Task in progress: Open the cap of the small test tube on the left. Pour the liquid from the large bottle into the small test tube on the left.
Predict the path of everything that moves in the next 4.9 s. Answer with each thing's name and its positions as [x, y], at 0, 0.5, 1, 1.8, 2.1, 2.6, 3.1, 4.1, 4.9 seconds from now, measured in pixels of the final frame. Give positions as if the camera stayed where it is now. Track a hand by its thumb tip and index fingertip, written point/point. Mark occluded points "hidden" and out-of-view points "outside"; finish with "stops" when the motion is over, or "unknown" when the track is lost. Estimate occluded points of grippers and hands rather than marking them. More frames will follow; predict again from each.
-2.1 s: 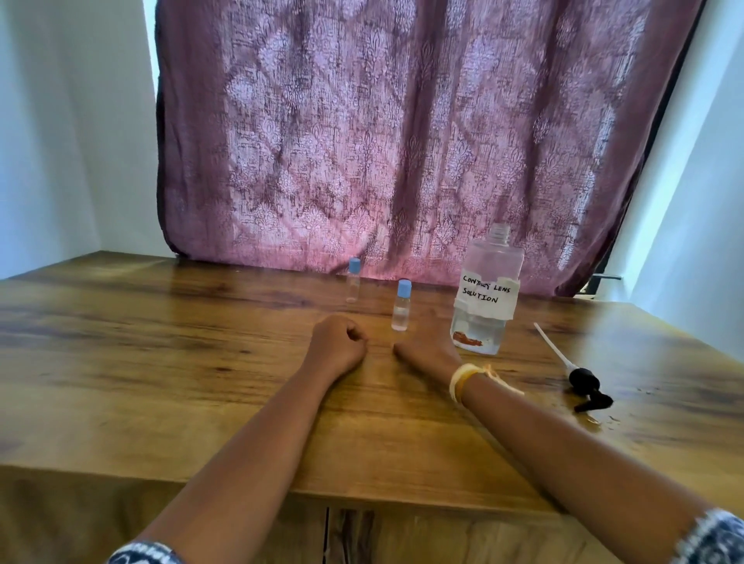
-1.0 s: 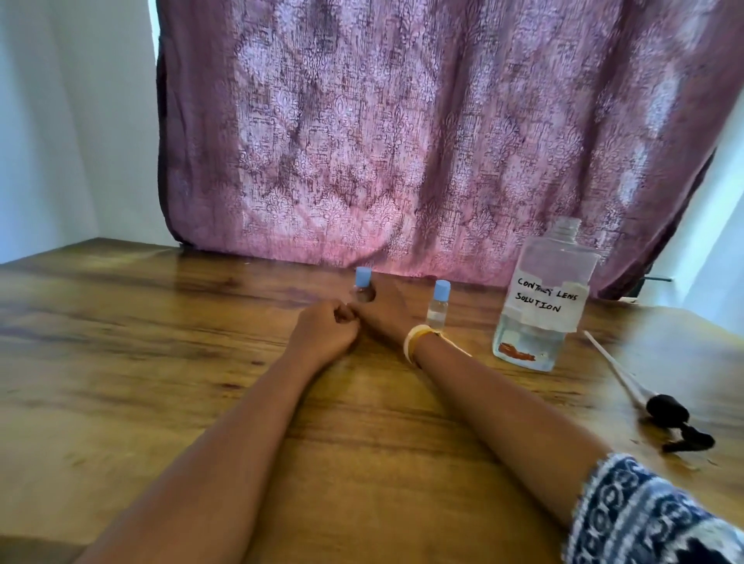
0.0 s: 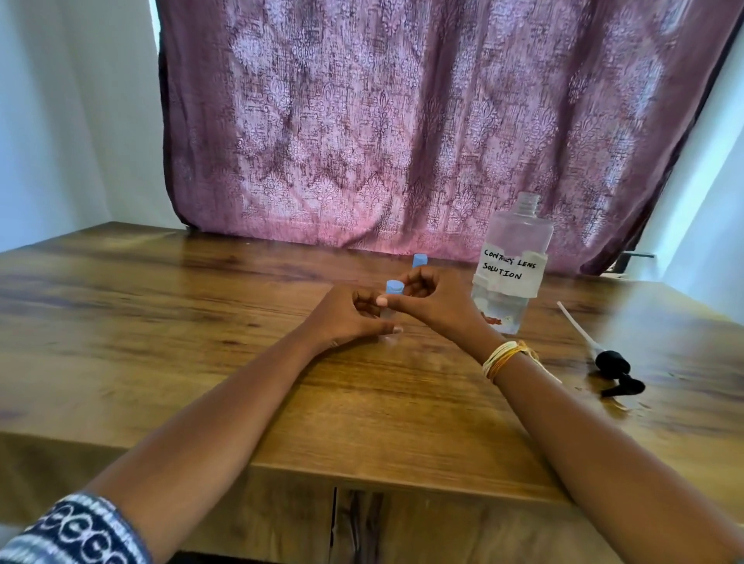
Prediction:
small clear test tube: [391, 321] [395, 324] [395, 322] [394, 319] [395, 314] [397, 314] [415, 321] [415, 322] [414, 330]
light blue test tube cap: [394, 290] [399, 292] [399, 291] [405, 278] [425, 292] [420, 312] [426, 314] stops
large clear contact lens solution bottle: [510, 267] [510, 267] [510, 267] [510, 267] [510, 267] [510, 267] [510, 267] [497, 274] [493, 287]
left hand: [401, 328]/[395, 315] [404, 327]/[404, 315] [402, 329]/[402, 316] [402, 330]/[399, 314] [403, 332]/[399, 312] [404, 331]/[402, 311] [429, 332]/[414, 313] [419, 313]/[417, 298] [417, 312]/[420, 300]
right hand: [383, 301]/[397, 290] [405, 302]/[395, 275] [391, 307]/[394, 259] [397, 288]/[407, 267] [418, 302]/[421, 288] [419, 323]/[429, 298] [481, 273]/[493, 287] [466, 272]/[502, 234] [453, 308]/[464, 259]

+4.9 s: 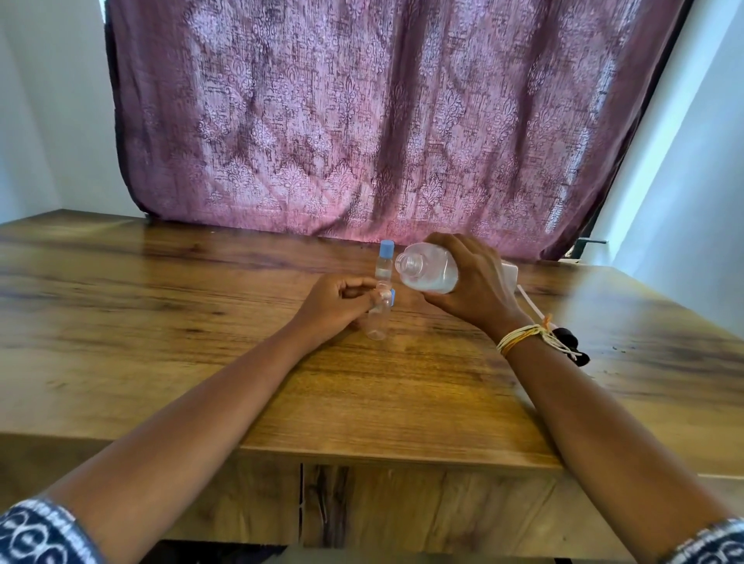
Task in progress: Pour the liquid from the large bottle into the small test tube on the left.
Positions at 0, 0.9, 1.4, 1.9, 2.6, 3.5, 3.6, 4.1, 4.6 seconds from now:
right hand: [417, 291]/[427, 243] [409, 282]/[417, 244] [414, 280]/[418, 242] [416, 276]/[419, 240] stops

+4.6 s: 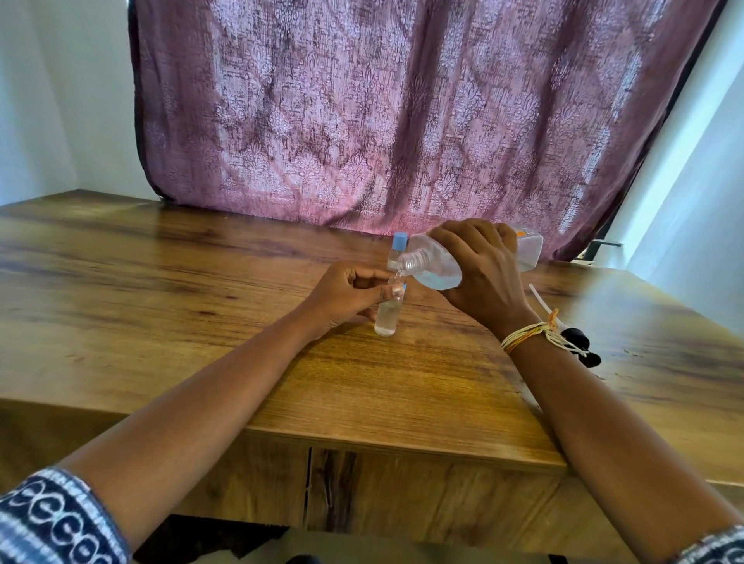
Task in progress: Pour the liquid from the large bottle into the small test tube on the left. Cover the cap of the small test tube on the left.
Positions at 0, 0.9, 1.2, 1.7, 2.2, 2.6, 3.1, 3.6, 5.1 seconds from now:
light blue test tube cap: hidden [403, 288] [403, 288] [403, 288] [403, 288] [405, 290] [408, 256] [396, 275] [393, 279]
left hand: [398, 289]/[402, 279] [398, 296]/[401, 282] [402, 312]/[403, 290] [399, 314]/[402, 294] [396, 319]/[398, 300] [394, 321]/[398, 299] [394, 313]/[395, 299] stops
right hand: [427, 266]/[435, 233] [421, 279]/[434, 235] [434, 253]/[468, 213] [456, 225]/[484, 206] [446, 247]/[445, 239] [390, 303]/[385, 298] [411, 258]/[409, 248] [402, 280]/[391, 256] [397, 289]/[397, 231]

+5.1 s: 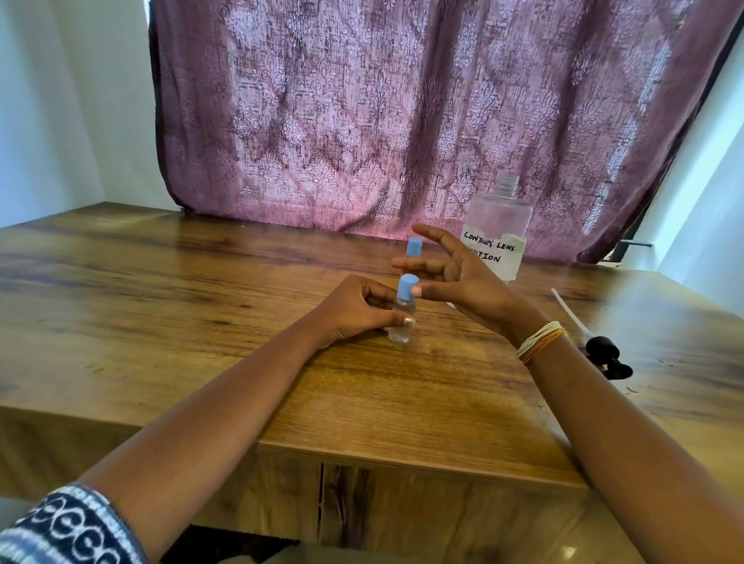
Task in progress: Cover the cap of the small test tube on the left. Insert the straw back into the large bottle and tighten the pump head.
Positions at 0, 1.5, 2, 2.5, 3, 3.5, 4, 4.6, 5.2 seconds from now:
small clear test tube: [402, 319] [392, 305] [375, 289] [367, 275] stops
light blue test tube cap: [407, 287] [395, 275] [380, 259] [370, 246] stops
large clear contact lens solution bottle: [492, 249] [492, 249] [492, 249] [492, 249] [492, 249] [488, 252] [478, 260] [459, 262] [455, 271]
black pump head with straw: [601, 350] [601, 350] [601, 350] [601, 350] [601, 350] [601, 350] [548, 325] [628, 187] outside
left hand: [409, 320]/[411, 306] [400, 319]/[396, 296] [360, 297]/[358, 271] [353, 286]/[346, 263] [464, 277]/[442, 230] [503, 233]/[463, 199] [501, 243]/[465, 220] [495, 246]/[446, 215] [476, 258]/[441, 214]
right hand: [411, 297]/[411, 237] [399, 303]/[395, 272] [375, 294]/[379, 289] [371, 292]/[384, 283] [531, 304]/[535, 307] [552, 311]/[542, 307] [516, 324]/[498, 308] [543, 204]/[544, 187] outside

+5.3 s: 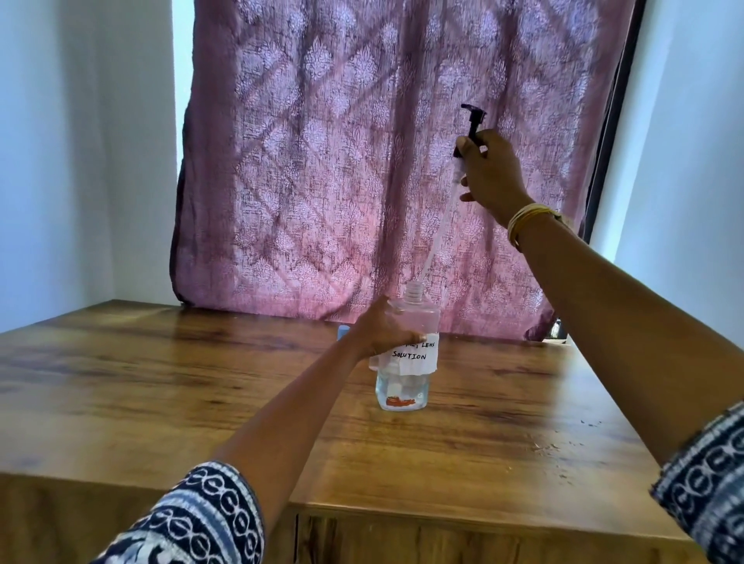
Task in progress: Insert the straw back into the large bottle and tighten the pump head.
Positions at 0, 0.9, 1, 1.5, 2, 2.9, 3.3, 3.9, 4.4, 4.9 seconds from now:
black pump head with straw: [467, 149] [457, 152] [456, 150] [459, 145] [412, 277] [410, 282] [412, 284] [420, 291] stops
left hand: [422, 342]/[396, 308] [422, 344]/[399, 309] [421, 345]/[398, 309] [421, 345]/[398, 310] [420, 343]/[401, 315] [414, 311]/[419, 306] [417, 317]/[417, 314] stops
right hand: [462, 136]/[460, 149] [451, 142]/[457, 154] [451, 140]/[457, 150] [452, 137]/[458, 149] [413, 272]/[420, 284] [408, 304]/[411, 276] [425, 295]/[411, 272] [412, 296]/[412, 274] [415, 293]/[411, 278] [425, 296]/[412, 277]

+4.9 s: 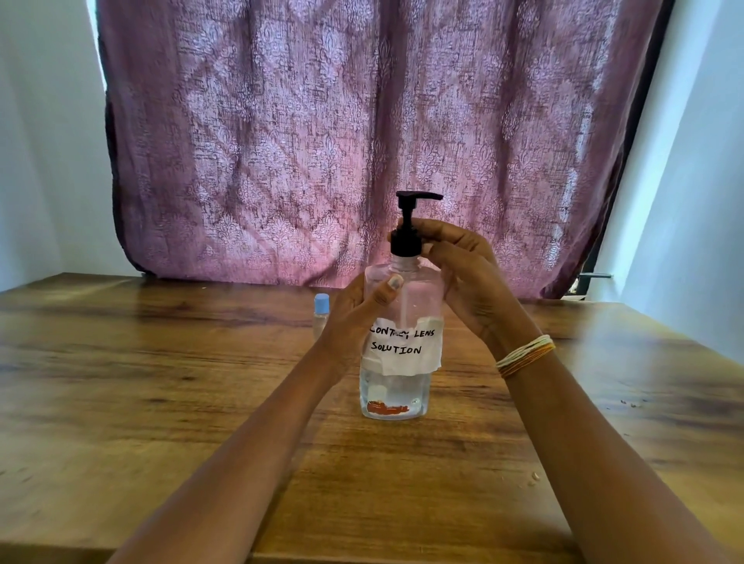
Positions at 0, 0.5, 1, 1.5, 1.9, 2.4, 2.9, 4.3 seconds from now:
right hand: [420, 251]/[402, 227] [401, 250]/[398, 231] [411, 242]/[399, 227] [408, 247]/[401, 223] [409, 252]/[400, 229] [413, 247]/[395, 235] [416, 242]/[397, 227] [397, 253]/[396, 233]

